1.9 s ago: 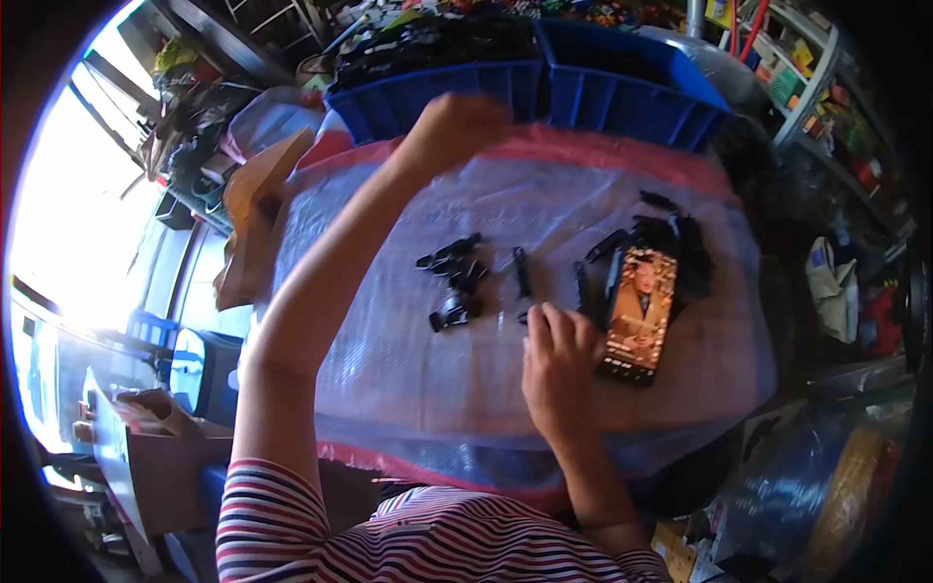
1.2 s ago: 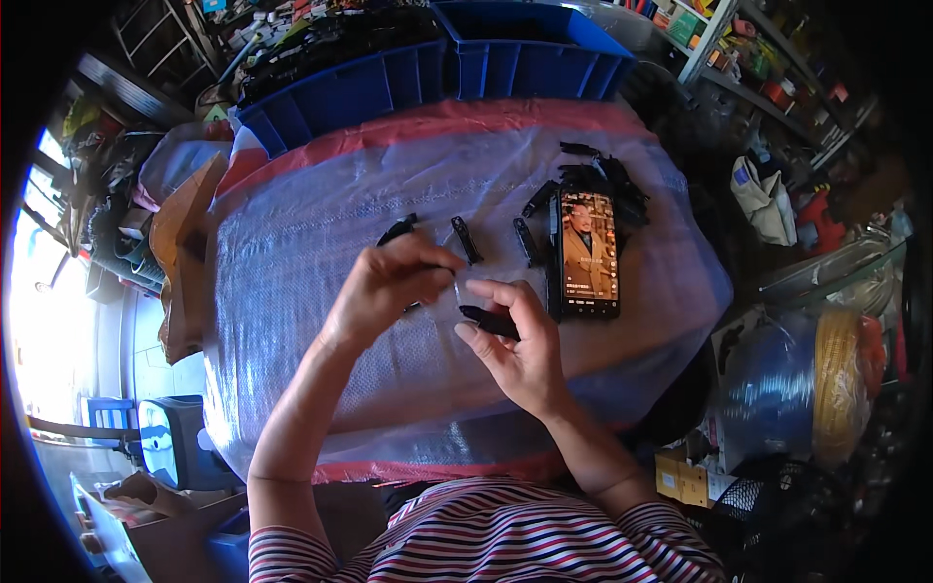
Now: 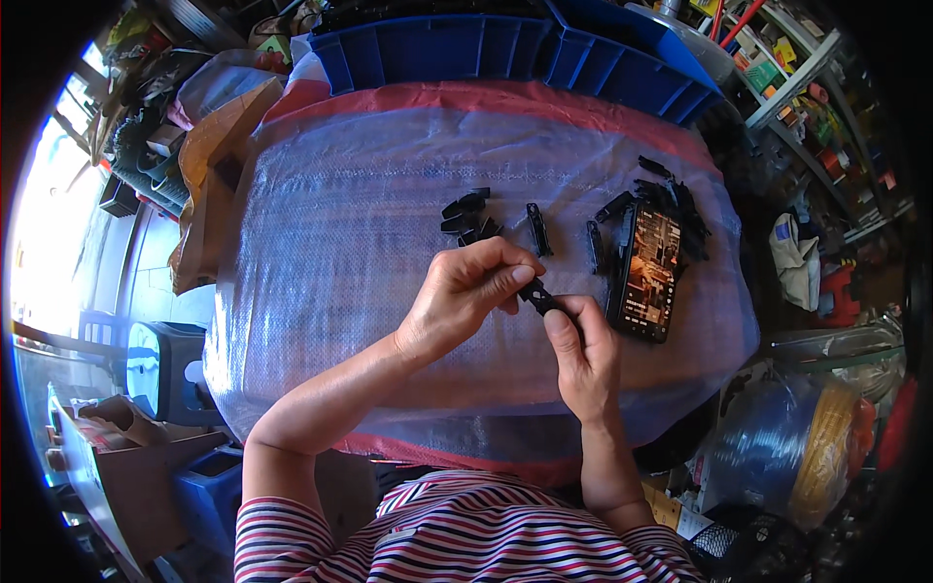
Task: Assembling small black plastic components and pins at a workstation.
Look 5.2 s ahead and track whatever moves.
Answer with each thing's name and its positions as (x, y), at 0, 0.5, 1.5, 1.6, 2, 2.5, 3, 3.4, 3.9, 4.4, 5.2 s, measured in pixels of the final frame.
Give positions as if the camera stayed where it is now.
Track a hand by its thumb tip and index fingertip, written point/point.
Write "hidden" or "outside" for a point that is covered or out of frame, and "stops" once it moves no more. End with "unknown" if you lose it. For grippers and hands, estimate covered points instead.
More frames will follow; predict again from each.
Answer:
black plastic clip: (542, 300) (441, 182) (449, 230) (448, 227) (453, 238) (454, 238) (477, 249) (465, 239) (470, 249) (375, 169) (466, 247)
black plastic clip: (536, 229) (539, 215) (520, 297) (522, 295) (514, 300) (526, 298) (530, 297) (555, 289) (536, 287) (399, 162) (489, 245)
black plastic clip: (595, 246) (595, 246) (595, 246) (595, 246) (595, 246) (595, 246) (595, 246) (595, 246) (595, 246) (576, 262) (534, 296)
left hand: (526, 272)/(533, 274) (406, 158)/(440, 165) (452, 235)/(453, 223) (458, 232)/(457, 221) (459, 243)/(459, 229) (476, 266)/(479, 241) (516, 267)/(524, 274) (507, 243)/(522, 249) (515, 252)/(521, 258) (411, 159)/(423, 154) (517, 272)/(523, 257)
right hand: (554, 312)/(549, 314) (535, 224)/(554, 211) (507, 303)/(516, 279) (509, 302)/(518, 278) (502, 308)/(514, 283) (503, 310)/(521, 273) (510, 297)/(533, 270) (544, 297)/(547, 273) (537, 292)/(538, 295) (588, 231)/(605, 226) (523, 298)/(529, 275)

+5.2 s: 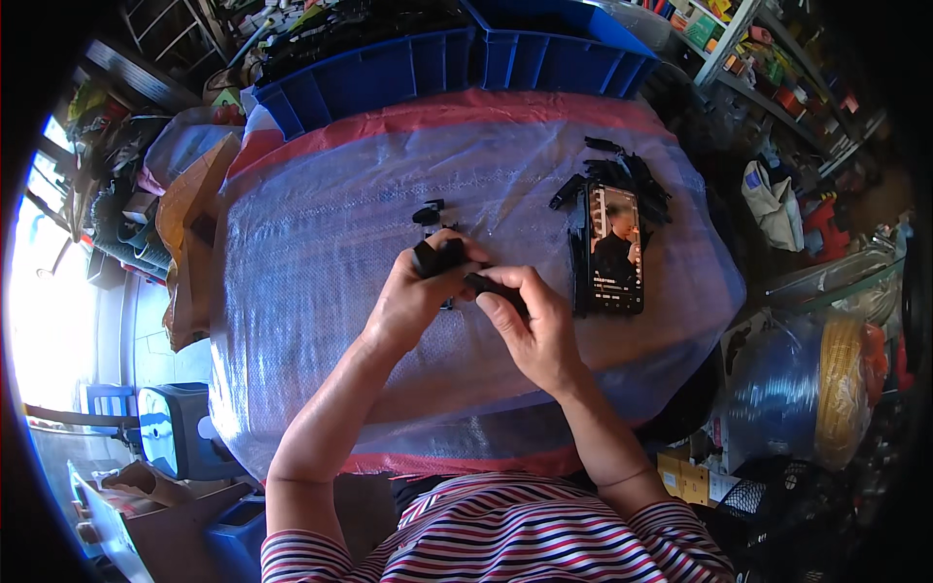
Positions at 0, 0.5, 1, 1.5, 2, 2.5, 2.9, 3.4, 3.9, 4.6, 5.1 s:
black plastic clip: (426, 259) (416, 252) (423, 269) (353, 218) (392, 205) (417, 240) (410, 241) (404, 241) (413, 253) (404, 248) (406, 255)
black plastic clip: (450, 254) (440, 242) (439, 255) (371, 210) (406, 196) (432, 226) (428, 229) (420, 235) (431, 241) (422, 235) (423, 250)
black plastic clip: (497, 293) (499, 282) (479, 275) (385, 185) (397, 185) (420, 208) (443, 230) (435, 240) hidden hidden (436, 249)
black plastic clip: (566, 191) (566, 191) (566, 191) (536, 225) (495, 272) (493, 268) (500, 271) (499, 275) (503, 280) (508, 278) (498, 284)
left hand: (477, 274)/(481, 258) (466, 249)/(474, 248) (466, 259)/(472, 254) (406, 211)/(407, 184) (418, 212)/(400, 196) (436, 245)/(433, 220) (464, 260)/(455, 243) (458, 264)/(451, 245) (469, 253)/(466, 248) (466, 249)/(459, 245) (478, 260)/(462, 255)
right hand: (484, 296)/(488, 273) (515, 291)/(510, 277) (494, 278)/(493, 278) (572, 193)/(557, 179) (498, 284)/(494, 272) (471, 277)/(480, 246) (478, 277)/(484, 248) (472, 280)/(487, 251) (474, 284)/(490, 254) (517, 282)/(515, 270) (504, 287)/(506, 288)

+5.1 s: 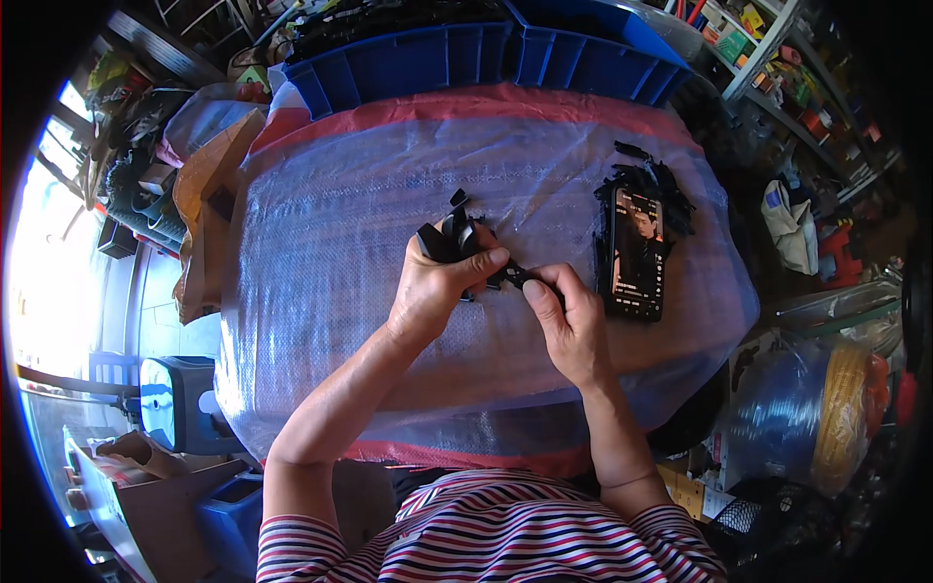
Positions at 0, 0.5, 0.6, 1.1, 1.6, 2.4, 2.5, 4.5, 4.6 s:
black plastic clip: (434, 243) (437, 242) (459, 248) hidden hidden hidden hidden hidden hidden
black plastic clip: (528, 280) (518, 245) (522, 231) hidden hidden hidden hidden hidden hidden
bunch of black plastic clips: hidden hidden hidden (543, 236) (636, 10) hidden hidden hidden hidden
pile of long black plastic parts: (649, 179) (649, 179) (649, 179) (649, 179) (649, 179) (636, 176) (634, 173) (581, 208) (581, 208)
left hand: (507, 254)/(491, 248) (499, 241)/(493, 238) (512, 250)/(513, 259) (539, 233)/(559, 247) (533, 151)/(544, 140) (606, 203)/(592, 188) (607, 207)/(593, 191) (442, 187)/(452, 177) (444, 188)/(454, 178)
right hand: (531, 283)/(531, 285) (525, 251)/(523, 228) (537, 251)/(536, 219) (525, 273)/(544, 227) outside/(673, 15) (658, 195)/(641, 143) (651, 188)/(630, 137) (496, 237)/(492, 219) (498, 242)/(496, 222)

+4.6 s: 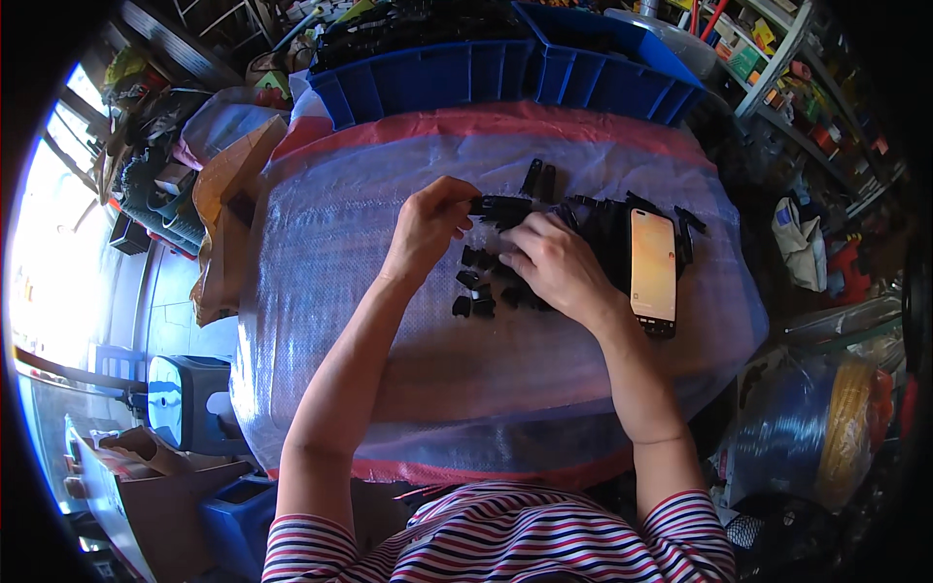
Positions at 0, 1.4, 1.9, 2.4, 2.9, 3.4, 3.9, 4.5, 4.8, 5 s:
black plastic clip: hidden (529, 237) (522, 222) (509, 225) (459, 199) (451, 236) (435, 208) (459, 217) (458, 219) (466, 226)
black plastic clip: hidden hidden hidden hidden hidden hidden (542, 226) (520, 242) stops
left hand: (465, 205)/(475, 194) (492, 210)/(504, 220) (482, 197)/(495, 204) (491, 204)/(497, 208) (432, 172)/(461, 186) (462, 245)/(451, 236) (468, 219)/(473, 211) (492, 228)/(495, 209) (487, 223)/(500, 217) (489, 219)/(506, 217)
right hand: (517, 259)/(515, 239) (515, 247)/(524, 217) (532, 231)/(525, 229) (524, 236)/(521, 237) (542, 221)/(555, 212) (556, 249)/(562, 234) (538, 236)/(544, 222) (500, 250)/(511, 219) stops

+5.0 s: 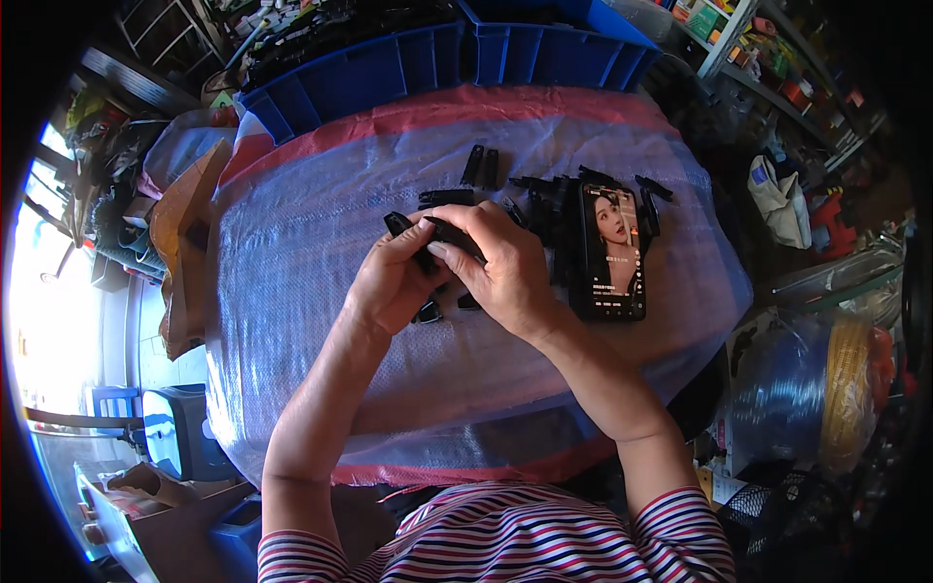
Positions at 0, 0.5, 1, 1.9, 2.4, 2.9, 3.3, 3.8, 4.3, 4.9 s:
black plastic clip: (401, 227) (372, 213) (372, 213) (342, 203) (401, 239) (427, 260) (422, 253) (397, 230) (392, 229) (366, 220)
black plastic clip: (456, 238) (457, 230) (443, 224) (362, 191) hidden hidden hidden (409, 207) (408, 218) (381, 207)
black plastic clip: hidden hidden hidden hidden (470, 208) (466, 228) (468, 234) (467, 245) (466, 241) (453, 214)
left hand: (424, 217)/(443, 212) (399, 202)/(412, 199) (408, 201)/(418, 200) (366, 196)/(386, 183) (419, 244)/(407, 232) (435, 268)/(422, 254) (433, 261)/(424, 242) (438, 234)/(426, 227) (426, 217)/(443, 217) (409, 202)/(419, 201)
right hand: (440, 249)/(441, 214) (445, 240)/(446, 214) (458, 228)/(463, 225) (506, 222)/(517, 202) (463, 216)/(472, 208) (451, 235)/(461, 213) (452, 239)/(463, 221) (431, 267)/(441, 224) (435, 255)/(457, 226) (464, 223)/(460, 205)

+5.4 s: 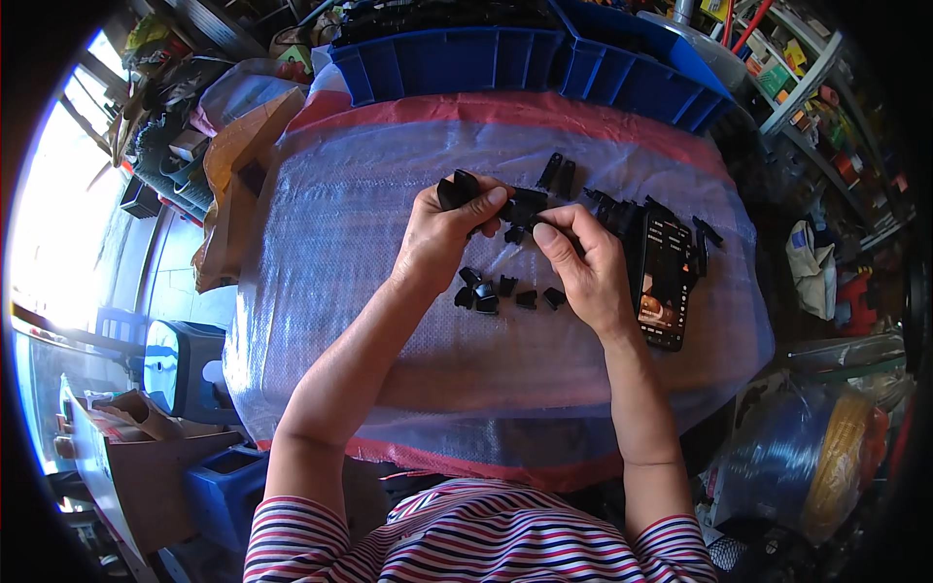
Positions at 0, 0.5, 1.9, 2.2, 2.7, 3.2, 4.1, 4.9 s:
black plastic clip: (450, 194) (471, 206) (491, 226) (467, 211) (499, 249) (495, 242) (490, 239) hidden
black plastic clip: (466, 185) hidden hidden (481, 206) (515, 246) (508, 236) (504, 230) hidden
black plastic clip: (525, 219) (516, 225) hidden (496, 193) (535, 240) (525, 236) (520, 224) hidden
black plastic clip: hidden hidden (535, 326) (541, 325) (580, 302) (593, 300) (563, 270) hidden
left hand: (501, 190)/(504, 192) (514, 210)/(516, 206) (495, 237)/(497, 218) (518, 222)/(517, 217) (554, 273)/(557, 265) (550, 250)/(547, 250) (550, 245)/(549, 233) (628, 8)/(606, 11)
right hand: (540, 228)/(540, 227) (526, 225)/(530, 232) (529, 333)/(537, 315) (537, 336)/(545, 313) (557, 299)/(574, 287) (590, 313)/(589, 297) (561, 276)/(557, 270) (610, 337)/(619, 316)

